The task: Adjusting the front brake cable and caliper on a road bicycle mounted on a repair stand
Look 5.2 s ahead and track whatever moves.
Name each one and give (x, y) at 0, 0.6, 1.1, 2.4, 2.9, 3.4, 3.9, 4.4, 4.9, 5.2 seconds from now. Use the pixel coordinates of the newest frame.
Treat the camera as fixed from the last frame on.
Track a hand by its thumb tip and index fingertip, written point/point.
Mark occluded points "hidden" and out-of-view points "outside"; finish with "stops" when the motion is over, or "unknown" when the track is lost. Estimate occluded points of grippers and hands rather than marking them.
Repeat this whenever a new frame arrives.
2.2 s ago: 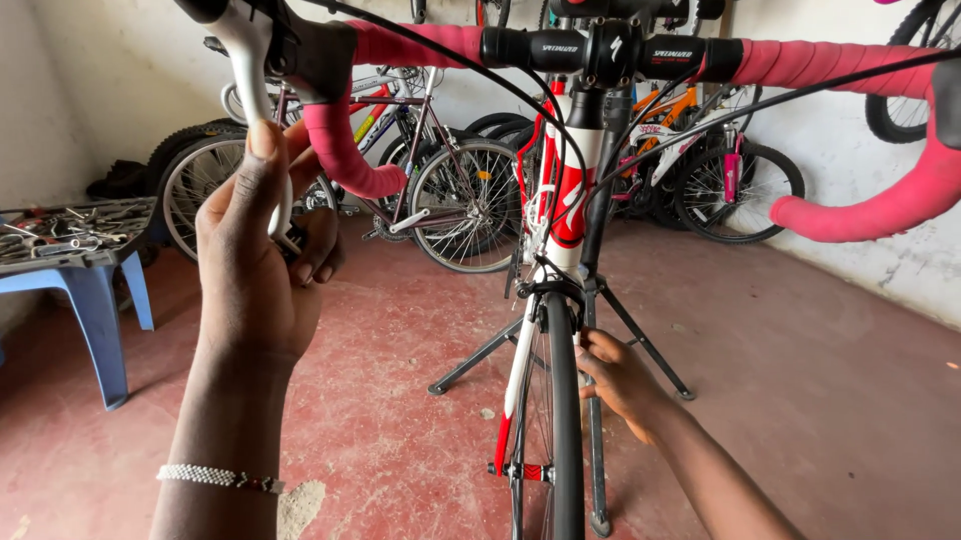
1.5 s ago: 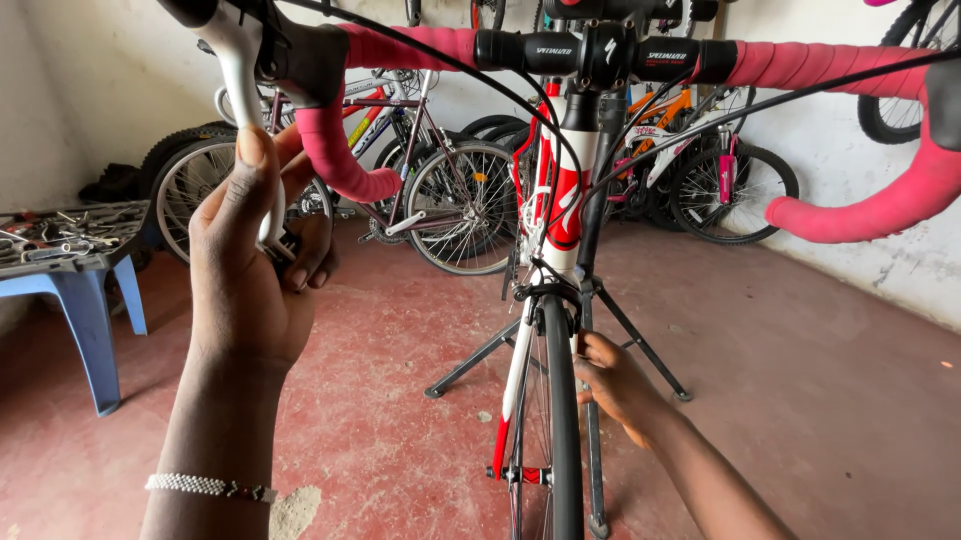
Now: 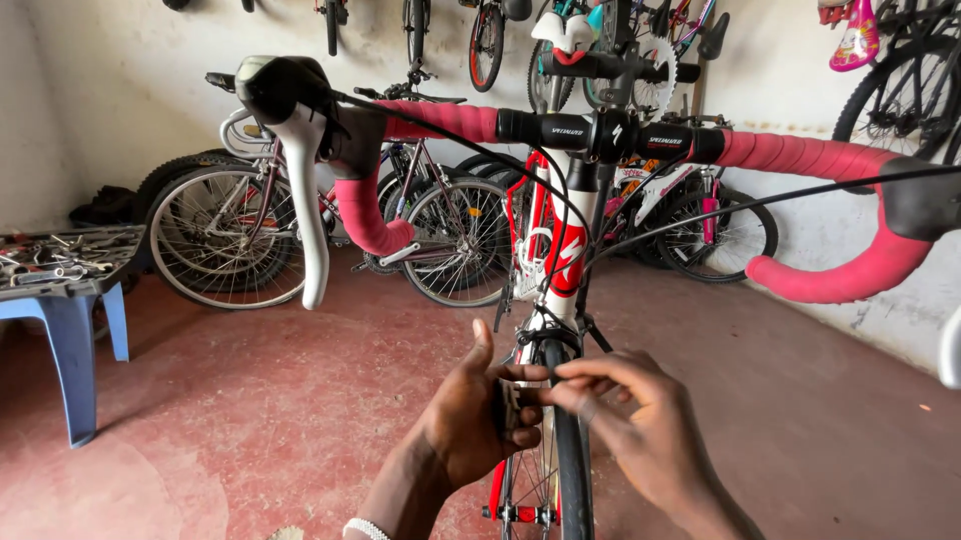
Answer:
folding hex key multi-tool: (508, 407) (502, 411) (499, 414) (500, 397) (499, 398) (507, 415) (510, 403) (522, 393) (518, 379) (514, 374)
left hand: (474, 319)/(539, 375) (506, 322)/(529, 392) (501, 353)/(539, 372) (491, 346)/(534, 360) (487, 341)/(533, 359) (531, 374)/(546, 371) (512, 361)/(523, 363) (525, 366)/(535, 378) (528, 376)/(530, 389) (536, 386)/(537, 378)
right hand: (558, 395)/(558, 374) (532, 379)/(514, 373) (515, 407)/(503, 384) (512, 431)/(516, 419) (513, 420)/(503, 409) (519, 424)/(509, 413) (520, 413)/(506, 391) (542, 390)/(535, 379) (546, 383)/(541, 374) (549, 380)/(550, 378)

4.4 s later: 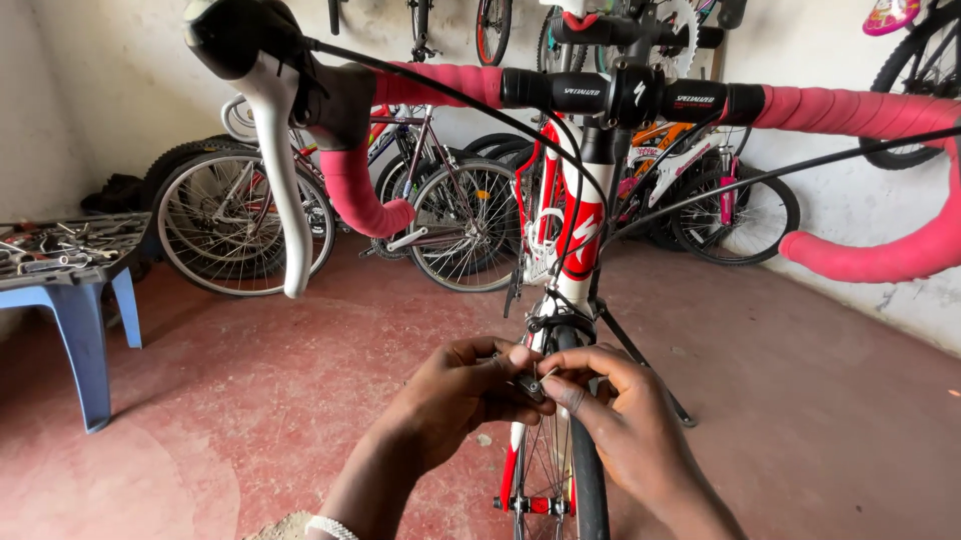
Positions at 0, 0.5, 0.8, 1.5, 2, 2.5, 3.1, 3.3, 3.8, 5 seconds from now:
folding hex key multi-tool: (527, 386) (522, 371) (518, 365) (518, 358) (528, 353) (534, 356) (533, 373) (536, 379) (533, 363) (537, 372)
left hand: (529, 357)/(542, 369) (533, 367)/(536, 381) (543, 378)/(544, 369) (534, 357)/(545, 352) (538, 349)/(546, 349) (533, 353)/(549, 355) (551, 347)/(592, 353) (534, 338)/(555, 366) (541, 351)/(553, 362) (527, 342)/(554, 349)
right hand: (549, 383)/(541, 370) (553, 374)/(548, 365) (555, 372)/(557, 369) (549, 367)/(542, 353) (549, 356)/(543, 345) (547, 362)/(545, 332) (556, 371)/(554, 326) (558, 364)/(551, 340) (587, 361)/(581, 353) (557, 377)/(583, 373)

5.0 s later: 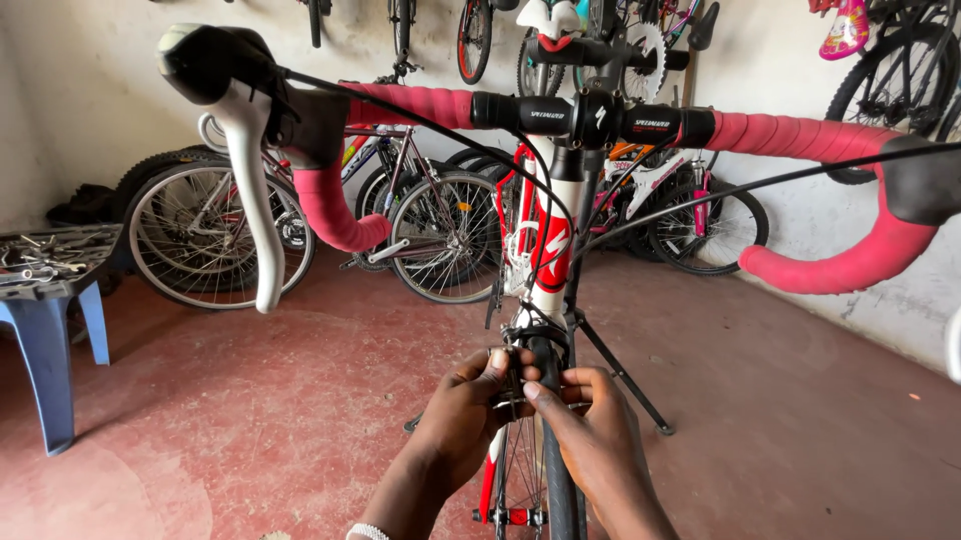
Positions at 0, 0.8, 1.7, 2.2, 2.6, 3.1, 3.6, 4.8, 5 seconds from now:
folding hex key multi-tool: (512, 381) (491, 378) (501, 366) (508, 366) (504, 368) (508, 372) (518, 363) stops
left hand: (502, 351)/(529, 358) (471, 342)/(515, 353) (504, 383)/(523, 356) (511, 390)/(533, 359) (508, 382)/(527, 356) (512, 375)/(533, 361) (512, 381)/(532, 347) (500, 346)/(512, 346) (508, 351)/(518, 347)
right hand: (531, 386)/(557, 382) (532, 384)/(556, 381) (528, 395)/(509, 347) (529, 405)/(523, 396) (529, 384)/(513, 351) (524, 386)/(523, 373) (524, 377)/(519, 361) (525, 369)/(528, 355) (530, 363)/(527, 356)

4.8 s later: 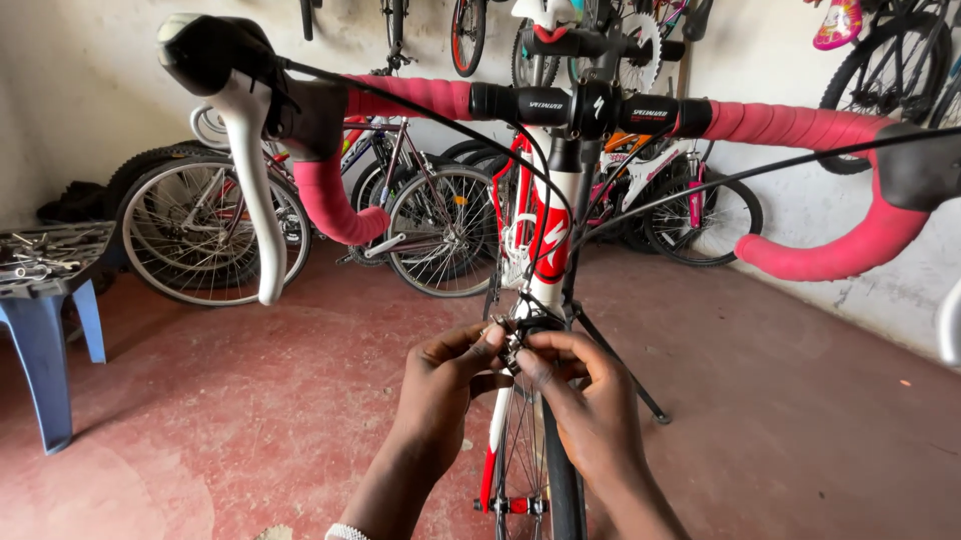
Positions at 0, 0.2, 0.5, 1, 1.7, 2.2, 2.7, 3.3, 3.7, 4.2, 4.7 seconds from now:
folding hex key multi-tool: (510, 347) (513, 345) (525, 339) (507, 358) (508, 356) (510, 358) (514, 360) (509, 361) (511, 362) (508, 363) (506, 369)
left hand: (499, 333)/(510, 333) (507, 337)/(516, 334) (526, 345)/(533, 337) (497, 337)/(504, 341) (498, 340)/(488, 325) (500, 348)/(499, 333) (510, 351)/(512, 330) (503, 368)/(499, 342) (509, 358)/(500, 348) (493, 339)/(501, 342) (494, 340)/(505, 351)
right hand: (524, 355)/(527, 341) (529, 349)/(526, 342) (539, 357)/(547, 366) (522, 363)/(516, 346) (524, 367)/(518, 366) (515, 372)/(516, 361) (517, 385)/(520, 362) stops

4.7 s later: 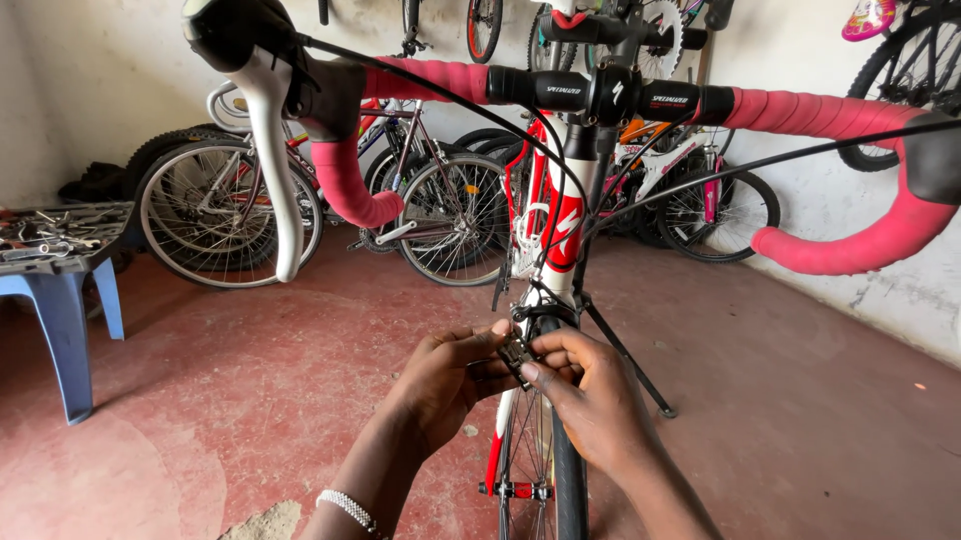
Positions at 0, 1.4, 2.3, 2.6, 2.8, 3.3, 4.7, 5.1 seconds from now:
folding hex key multi-tool: (517, 357) (528, 364) (522, 355) (518, 357) (514, 354) (516, 353) (508, 393) (502, 372)
left hand: (506, 328)/(516, 339) (514, 341)/(526, 331) (509, 331)/(494, 317) (505, 331)/(491, 317) (513, 346)/(502, 322) (509, 340)/(496, 322) (535, 371)/(539, 376) (508, 340)/(517, 324)
right hand: (526, 370)/(527, 353) (535, 360)/(530, 351) (543, 352)/(527, 343) (532, 372)/(531, 348) (540, 362)/(533, 349) (551, 369)/(530, 349) (534, 358)/(528, 346) (527, 348)/(529, 349)

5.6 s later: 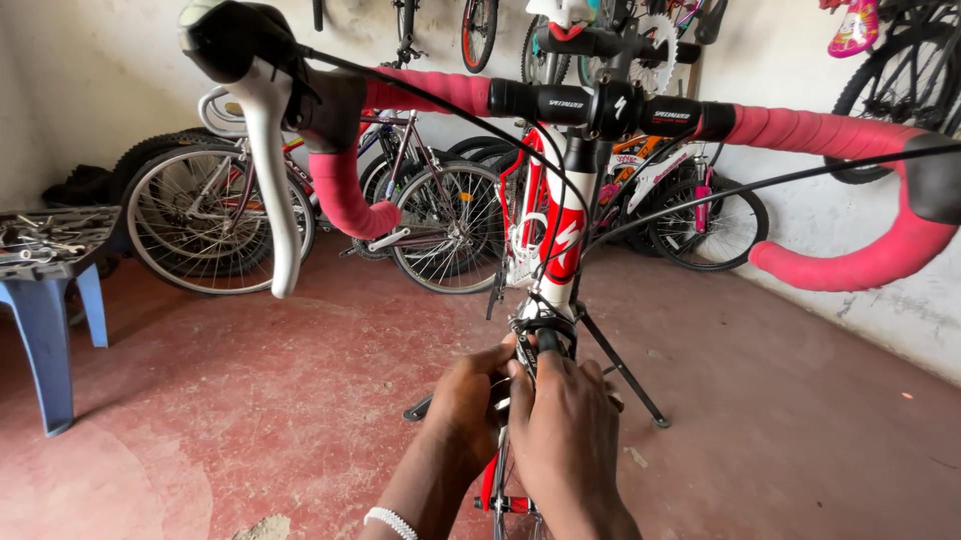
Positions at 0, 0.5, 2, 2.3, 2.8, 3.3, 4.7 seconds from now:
folding hex key multi-tool: (514, 368) (519, 360) (533, 351) (529, 346) (545, 340) (557, 344) (553, 341)
left hand: (515, 339)/(522, 343) (509, 344)/(534, 331) (500, 336)/(504, 342) (519, 345)/(521, 315) (537, 354)/(534, 321) (544, 336)/(546, 325) (540, 340)/(541, 326)
right hand: (518, 368)/(532, 370) (517, 371)/(533, 369) (524, 346)/(542, 377) (527, 355)/(546, 374) (548, 352)/(567, 369) (549, 353)/(560, 392) (550, 349)/(562, 376)

